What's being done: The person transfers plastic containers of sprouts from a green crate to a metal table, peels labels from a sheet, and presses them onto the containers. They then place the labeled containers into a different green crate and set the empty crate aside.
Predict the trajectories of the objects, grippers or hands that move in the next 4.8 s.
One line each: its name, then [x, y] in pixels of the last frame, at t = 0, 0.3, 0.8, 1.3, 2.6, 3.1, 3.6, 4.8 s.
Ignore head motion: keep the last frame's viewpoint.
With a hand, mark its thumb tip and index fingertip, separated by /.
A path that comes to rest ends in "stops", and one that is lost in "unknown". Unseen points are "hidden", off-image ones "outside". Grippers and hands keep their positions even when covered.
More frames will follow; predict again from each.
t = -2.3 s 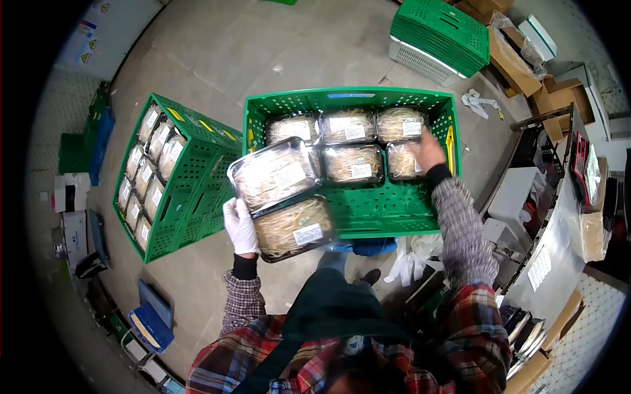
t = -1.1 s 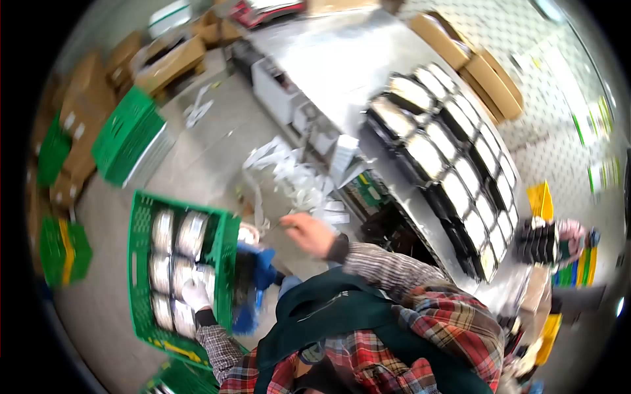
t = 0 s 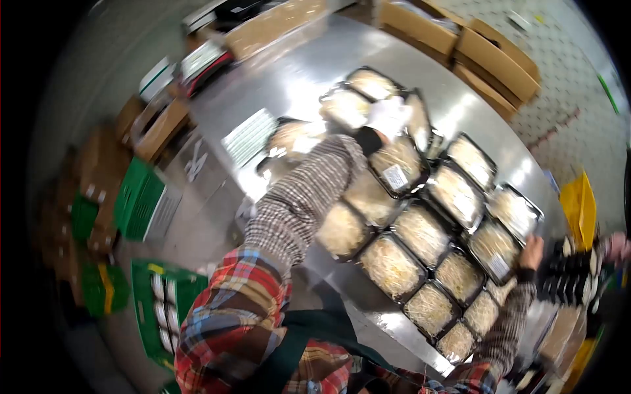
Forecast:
pair of black sprout trays: [404, 150] [274, 221] [152, 337] [161, 347] hidden hidden hidden [164, 351]
pair of black sprout trays: [505, 231] [501, 261] [168, 304] [165, 320] hidden hidden hidden hidden
pair of black sprout trays: hidden hidden hidden hidden [463, 179] [460, 177] [445, 244] [146, 307]
black tray of sprouts: hidden hidden hidden hidden [318, 140] [292, 164] [338, 144] hidden
left hand: [407, 108]/[398, 112] [209, 212]/[209, 211] [141, 348]/[147, 350] [160, 362]/[157, 363] [312, 108]/[309, 102] [282, 120]/[276, 123] [316, 107]/[313, 107] [160, 330]/[153, 332]
right hand: [532, 237]/[533, 237] [534, 251]/[549, 245] [155, 284]/[159, 281] [151, 311]/[156, 310] [489, 189]/[494, 195] [491, 179]/[495, 183] [483, 237]/[487, 235] [140, 270]/[139, 265]

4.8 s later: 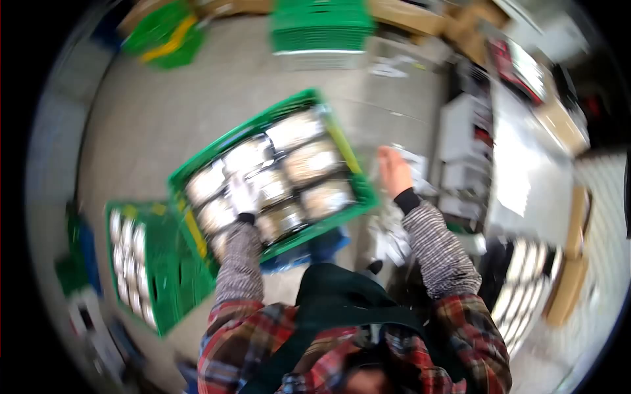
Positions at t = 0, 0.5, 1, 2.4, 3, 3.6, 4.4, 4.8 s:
strip of white labels: hidden [475, 239] [479, 240] [409, 385] outside outside outside [462, 393]
white printed label: hidden hidden hidden [435, 380] [425, 393] stops
left hand: [249, 182]/[237, 174] [423, 202]/[423, 189] [480, 241]/[478, 242] [413, 382]/[415, 381] outside outside [454, 393]/[456, 393] [466, 390]/[467, 389]
right hand: [384, 159]/[385, 151] [537, 282]/[534, 286] [550, 259]/[546, 264] [432, 389]/[433, 387] [428, 393]/outside [449, 389]/[445, 391] [463, 390]/[459, 391] [462, 389]/[462, 387]

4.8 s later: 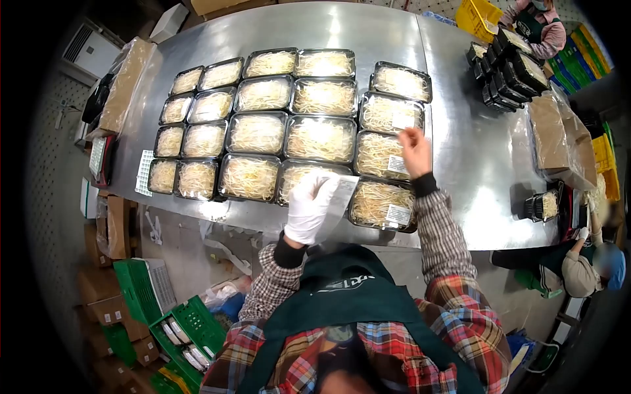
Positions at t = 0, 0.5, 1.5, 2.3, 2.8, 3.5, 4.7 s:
strip of white labels: [338, 200] [345, 197] [289, 196] [307, 194] [285, 198] [281, 231] [246, 279]
white printed label: hidden hidden hidden [318, 109] [329, 101] [329, 101] hidden
left hand: [335, 182]/[337, 177] [341, 184]/[343, 176] [273, 184]/[271, 174] [302, 172]/[301, 169] [272, 185]/[275, 187] [279, 220]/[281, 210] [243, 273]/[247, 269]
right hand: [400, 139]/[400, 135] [418, 83]/[426, 86] [332, 60]/[345, 59] [328, 106]/[330, 107] [319, 141]/[318, 132] [332, 149]/[335, 139] [255, 200]/[261, 199]

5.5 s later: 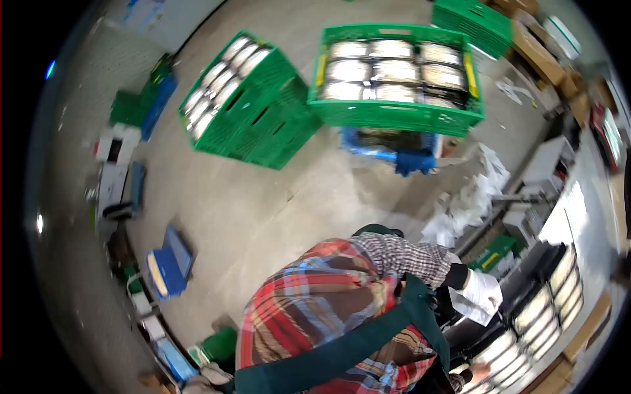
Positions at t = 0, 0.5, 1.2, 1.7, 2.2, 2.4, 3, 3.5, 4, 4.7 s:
strip of white labels: [475, 305] [481, 348] [503, 367] [522, 367] [510, 370] [518, 361] [535, 358] [516, 348] [555, 296] [561, 302]
white printed label: hidden hidden hidden hidden hidden hidden hidden [508, 354] [525, 318] [525, 319]
left hand: [489, 314]/[489, 313] [487, 349]/[487, 347] [509, 368]/[509, 365] [523, 368]/[526, 369] [516, 370]/[515, 368] [522, 360]/[522, 357] [539, 357]/[541, 355] [518, 350]/[517, 346] [559, 297]/[558, 300] [562, 307]/[561, 309]
right hand: [489, 359]/[490, 362] [486, 379]/[482, 378] [502, 377]/[502, 372] [503, 380]/[497, 386] [511, 386]/[511, 385] [522, 379]/[523, 371] [510, 386]/[508, 390] [516, 360]/[514, 359] [529, 327]/[530, 332] [538, 335]/[535, 341]

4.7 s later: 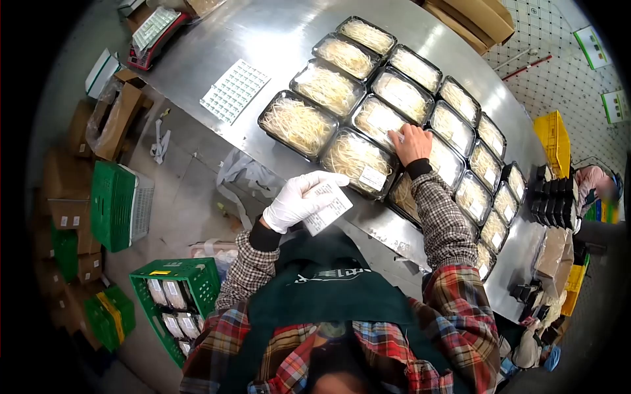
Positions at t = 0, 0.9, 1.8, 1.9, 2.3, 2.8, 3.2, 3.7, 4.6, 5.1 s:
strip of white labels: [326, 207] [352, 164] [332, 150] [341, 155] [346, 170] [232, 177] [269, 163] [273, 140] [288, 123] [306, 116]
white printed label: hidden hidden hidden hidden [360, 150] [304, 133] stops
left hand: [334, 197]/[340, 186] [359, 141]/[364, 136] [341, 130]/[341, 119] [344, 130]/[347, 124] [348, 156]/[343, 163] [223, 164]/[231, 152] [263, 146]/[265, 150] [267, 125]/[274, 116] [288, 97]/[293, 92] [309, 93]/[313, 92]
right hand: [396, 132]/[406, 132] [421, 103]/[429, 99] [430, 75]/[437, 74] [437, 80]/[442, 74] [367, 138]/[368, 141] [304, 127]/[312, 124] [280, 144]/[282, 144] [346, 92]/[353, 90] [361, 67]/[367, 64] [348, 58]/[346, 59]

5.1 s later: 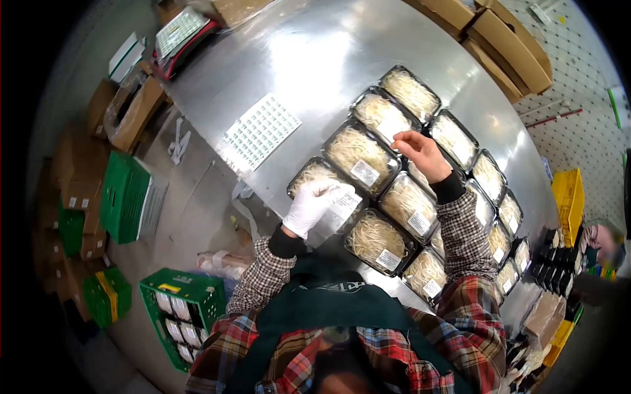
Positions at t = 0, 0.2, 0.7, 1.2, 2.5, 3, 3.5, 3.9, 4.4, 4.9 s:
strip of white labels: [337, 209] [328, 205] [310, 233] [274, 236] [234, 268] hidden hidden hidden hidden hidden
sheet of small green stickers: [261, 132] [261, 132] [261, 132] [261, 132] [316, 177] [423, 301] [412, 347] [410, 326] [416, 309] [439, 301]
left hand: [344, 192]/[349, 189] [332, 181]/[333, 173] [308, 222]/[313, 214] [260, 227]/[263, 228] [236, 198]/[239, 187] [453, 347]/[446, 343] [449, 371]/[456, 363] [449, 358]/[452, 352] [459, 337]/[461, 332] [482, 330]/[485, 323]
right hand: [392, 151]/[389, 146] [344, 188]/[343, 185] [420, 99]/[429, 106] [423, 111]/[426, 103] [319, 254]/[323, 247] [479, 354]/[495, 348] [489, 339]/[496, 338] [481, 334]/[489, 335] [479, 332]/[493, 333] [499, 309]/[499, 310]

